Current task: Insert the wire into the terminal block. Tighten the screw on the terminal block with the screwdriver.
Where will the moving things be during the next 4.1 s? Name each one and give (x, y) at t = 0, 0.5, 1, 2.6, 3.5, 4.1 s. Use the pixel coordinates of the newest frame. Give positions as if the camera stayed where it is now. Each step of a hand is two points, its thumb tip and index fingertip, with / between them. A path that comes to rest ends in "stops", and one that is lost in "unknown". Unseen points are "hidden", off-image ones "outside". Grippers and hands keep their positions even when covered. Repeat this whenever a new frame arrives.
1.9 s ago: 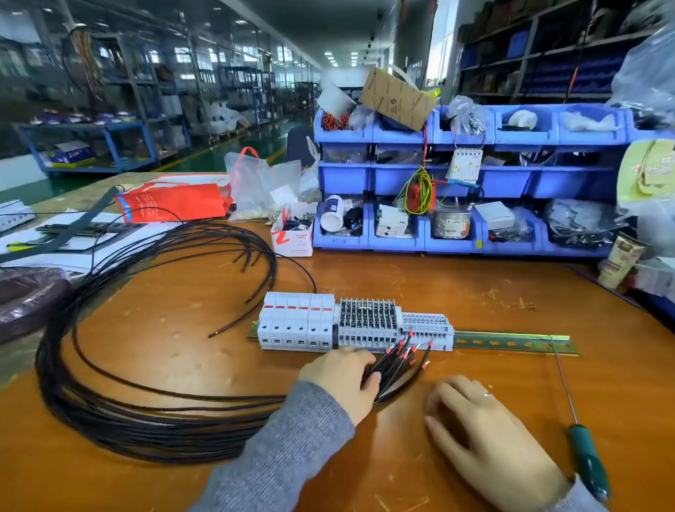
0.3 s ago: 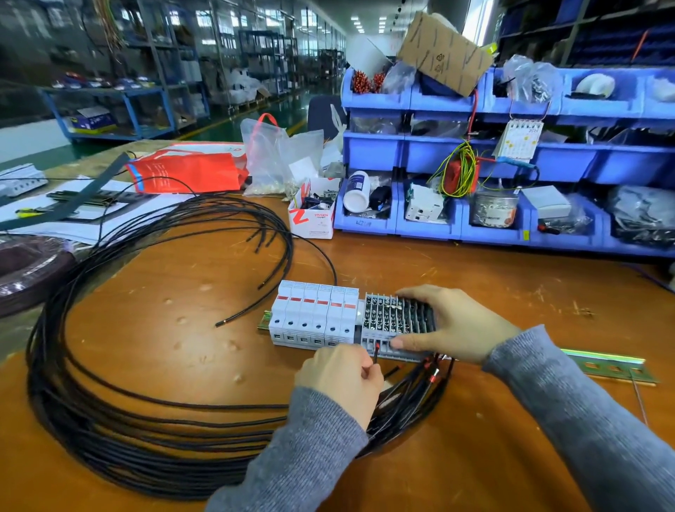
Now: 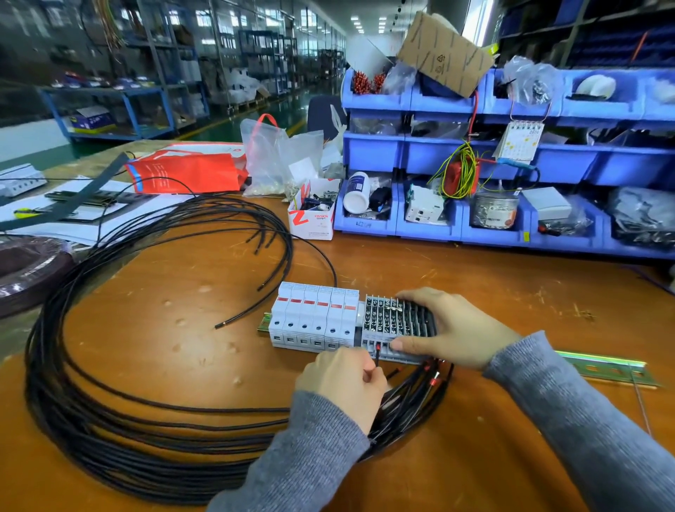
green-handled screwdriver: (642, 409) (642, 409) (642, 409) hidden (431, 208) (427, 207)
right hand: (388, 341)/(390, 287) (412, 320)/(412, 267) unknown

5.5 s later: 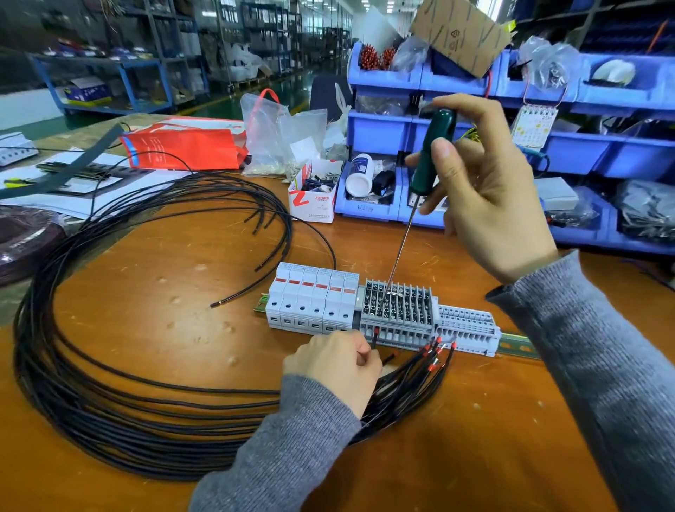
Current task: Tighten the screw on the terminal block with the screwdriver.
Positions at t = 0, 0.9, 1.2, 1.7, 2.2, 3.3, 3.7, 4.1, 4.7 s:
green-handled screwdriver: (421, 188) (413, 186) (412, 199) (415, 197) (438, 187) (428, 189) (417, 189) (417, 189) (417, 181)
right hand: (439, 139)/(436, 109) (423, 152)/(411, 108) (397, 166)/(408, 133) (420, 172)/(418, 126) (451, 159)/(462, 106) (440, 163)/(444, 110) (414, 164)/(431, 101) (425, 168)/(429, 107) (403, 187)/(426, 114)

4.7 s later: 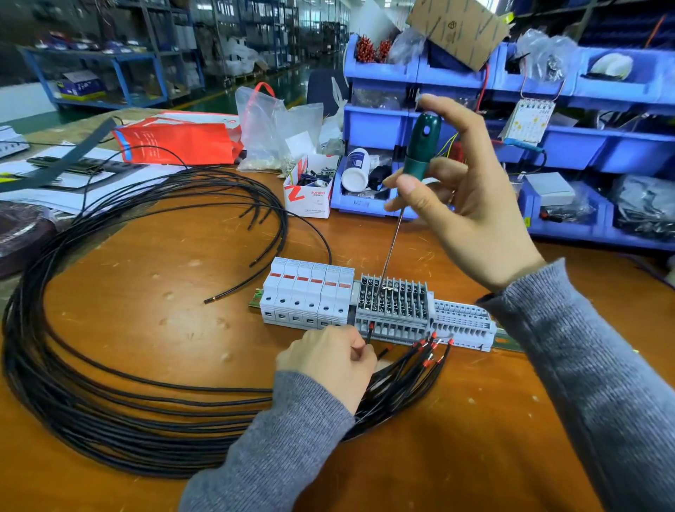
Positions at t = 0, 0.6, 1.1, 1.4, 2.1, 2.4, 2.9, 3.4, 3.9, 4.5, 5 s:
green-handled screwdriver: (412, 174) (436, 176) (436, 179) (435, 179) (432, 180) (430, 180) (432, 180) (429, 182) (432, 179) (429, 179) (425, 182)
left hand: (376, 338)/(366, 359) (378, 336)/(364, 360) (377, 336)/(365, 357) (376, 337)/(365, 359) (378, 337)/(366, 358) (377, 338)/(365, 360) (377, 337)/(363, 362) (377, 338)/(366, 361) (378, 342)/(366, 320) (376, 340)/(346, 272) (375, 340)/(348, 274)
right hand: (398, 180)/(421, 105) (431, 168)/(454, 121) (434, 174)/(453, 124) (433, 173)/(452, 123) (430, 178)/(448, 123) (428, 179)/(445, 125) (431, 176)/(448, 121) (427, 178)/(444, 126) (430, 177)/(447, 124) (426, 178)/(443, 124) (422, 176)/(462, 93)

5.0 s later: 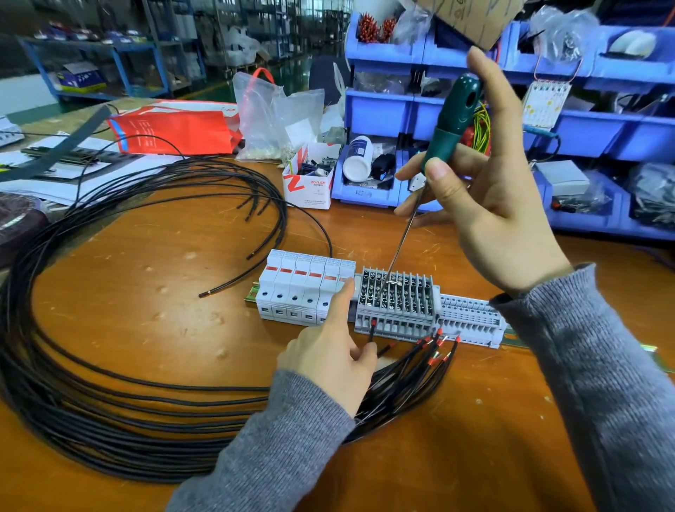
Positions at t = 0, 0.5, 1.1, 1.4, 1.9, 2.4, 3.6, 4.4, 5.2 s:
green-handled screwdriver: (432, 166) (433, 166) (420, 169) (416, 162) (412, 175) (433, 169) (431, 169) (430, 171) (413, 169)
right hand: (428, 158)/(475, 64) (421, 160)/(464, 74) (416, 142)/(449, 80) (397, 159)/(437, 92) (409, 149)/(437, 88) (414, 179)/(412, 175) (413, 178)/(413, 170) (410, 181)/(409, 171) (390, 195)/(448, 76)

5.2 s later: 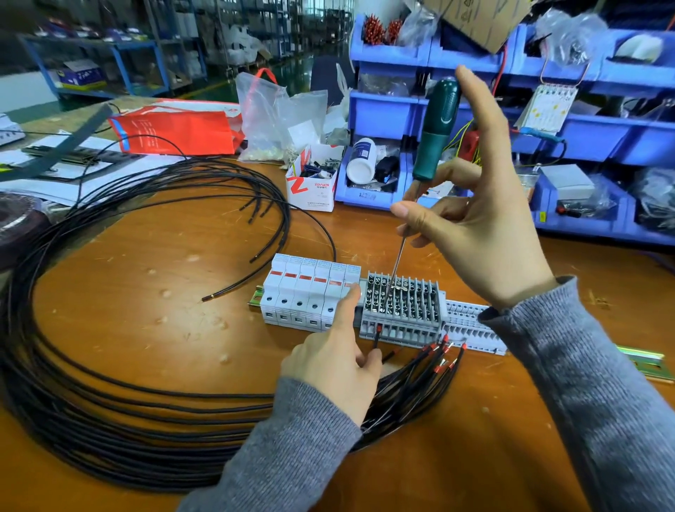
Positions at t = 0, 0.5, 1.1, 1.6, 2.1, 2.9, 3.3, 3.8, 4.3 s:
green-handled screwdriver: (423, 175) (422, 176) (426, 168) (491, 175) (600, 347) (644, 343) (583, 179) (459, 180) (450, 177)
left hand: (381, 344)/(355, 273) (382, 342)/(355, 272) (383, 341)/(353, 270) (357, 287)/(318, 272) (383, 337)/(354, 268) (382, 335)/(369, 280) (383, 335)/(369, 286) (383, 338)/(368, 290) (383, 339)/(366, 293)
right hand: (398, 201)/(460, 82) (412, 127)/(438, 77) (442, 101)/(434, 68) (503, 139)/(531, 95) (619, 341)/(642, 351) outside/(640, 320) (631, 134)/(621, 134) (470, 143)/(476, 131) (456, 140)/(470, 124)

